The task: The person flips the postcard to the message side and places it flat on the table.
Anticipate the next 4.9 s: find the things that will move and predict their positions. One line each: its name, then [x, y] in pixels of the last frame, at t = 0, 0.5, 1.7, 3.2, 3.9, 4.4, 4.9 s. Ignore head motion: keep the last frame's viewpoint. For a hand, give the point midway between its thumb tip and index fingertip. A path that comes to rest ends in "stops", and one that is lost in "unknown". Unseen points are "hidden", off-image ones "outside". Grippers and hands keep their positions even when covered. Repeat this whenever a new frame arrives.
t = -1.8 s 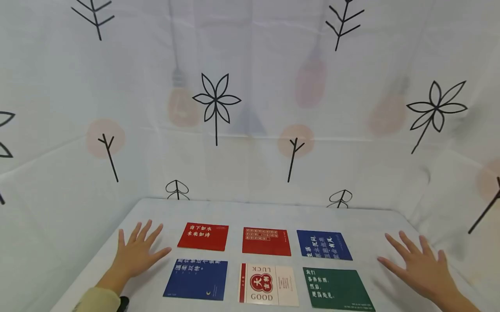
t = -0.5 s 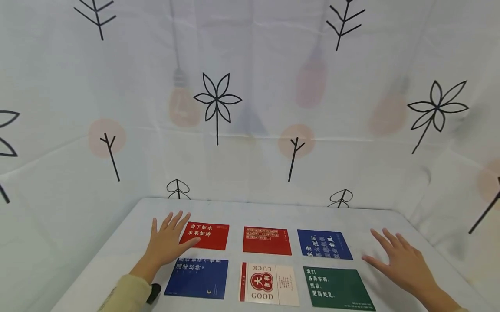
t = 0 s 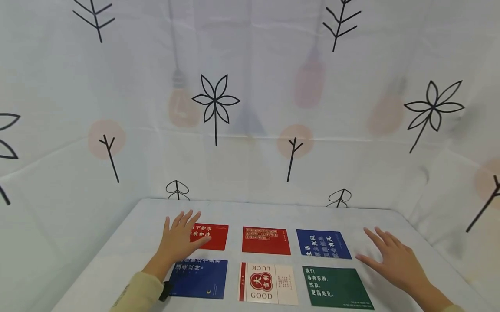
left hand: [211, 226] [219, 225] [238, 225] [269, 232] [283, 233] [294, 235] [303, 240]
right hand: [370, 244] [365, 245] [356, 245] [349, 246] stops

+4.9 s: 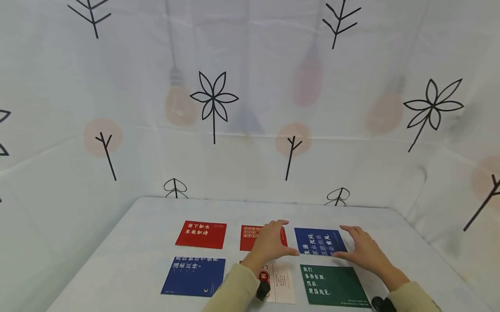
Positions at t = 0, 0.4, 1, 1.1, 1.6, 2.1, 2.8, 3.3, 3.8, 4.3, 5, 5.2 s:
left hand: [301, 239] [307, 240] [310, 240] [310, 240] [312, 240] [308, 241] [307, 239] [307, 239] [308, 236] stops
right hand: [345, 243] [345, 242] [342, 240] [340, 239] [343, 241] [346, 243] [345, 243] [346, 241] [347, 239] [352, 240] stops

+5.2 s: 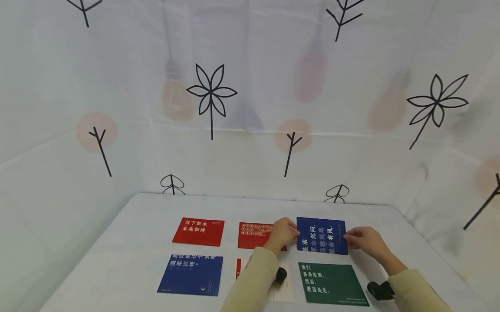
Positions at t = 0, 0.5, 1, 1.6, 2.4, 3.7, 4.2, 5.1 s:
right hand: [355, 239] [356, 235] [356, 232] [356, 227] [355, 228] stops

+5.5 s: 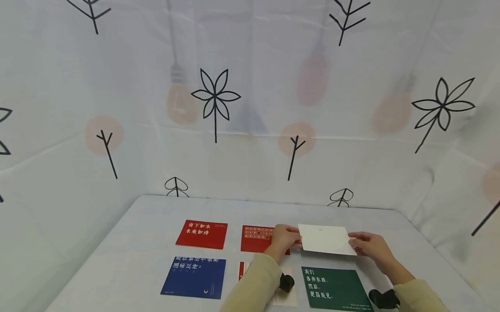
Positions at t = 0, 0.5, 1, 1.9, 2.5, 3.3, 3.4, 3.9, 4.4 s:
left hand: [308, 235] [307, 241] [306, 243] [307, 243] [310, 243] [314, 250] [314, 251] [315, 255] [317, 262]
right hand: [358, 239] [357, 244] [354, 247] [354, 249] [357, 247] [360, 249] [360, 250] [363, 254] [363, 260]

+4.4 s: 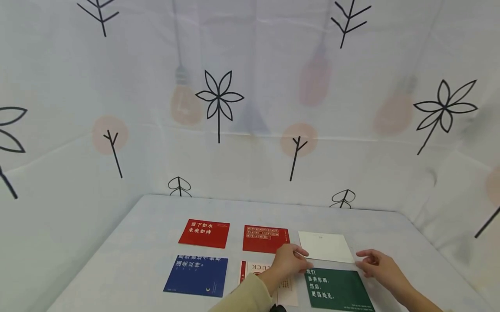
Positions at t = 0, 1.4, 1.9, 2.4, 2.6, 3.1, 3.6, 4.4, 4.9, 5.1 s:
green postcard with white text and a white back: [337, 289] [337, 289] [337, 289] [337, 288] [337, 288] [339, 287] [338, 283] [341, 275] [343, 268] [342, 267]
left hand: [319, 262] [317, 278] [316, 280] [316, 281] [316, 280] [319, 279] [318, 275] [323, 274] [323, 267] [323, 268]
right hand: [365, 261] [367, 283] [368, 284] [368, 283] [368, 283] [370, 283] [372, 287] [376, 277] [379, 269] [379, 269]

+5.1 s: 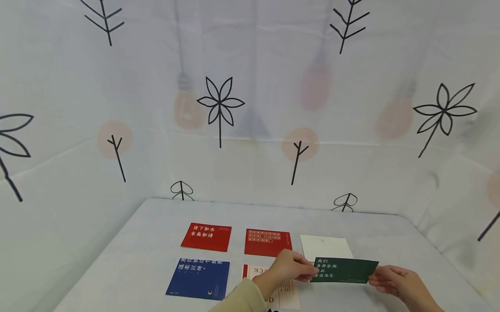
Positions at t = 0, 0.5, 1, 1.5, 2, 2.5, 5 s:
green postcard with white text and a white back: [344, 270] [346, 272] [345, 271] [345, 275] [344, 275] [344, 279] [341, 293]
left hand: [324, 271] [324, 272] [322, 267] [323, 269] [321, 265] [321, 271] [318, 286]
right hand: [381, 273] [382, 276] [381, 277] [377, 276] [377, 275] [377, 278] [376, 295]

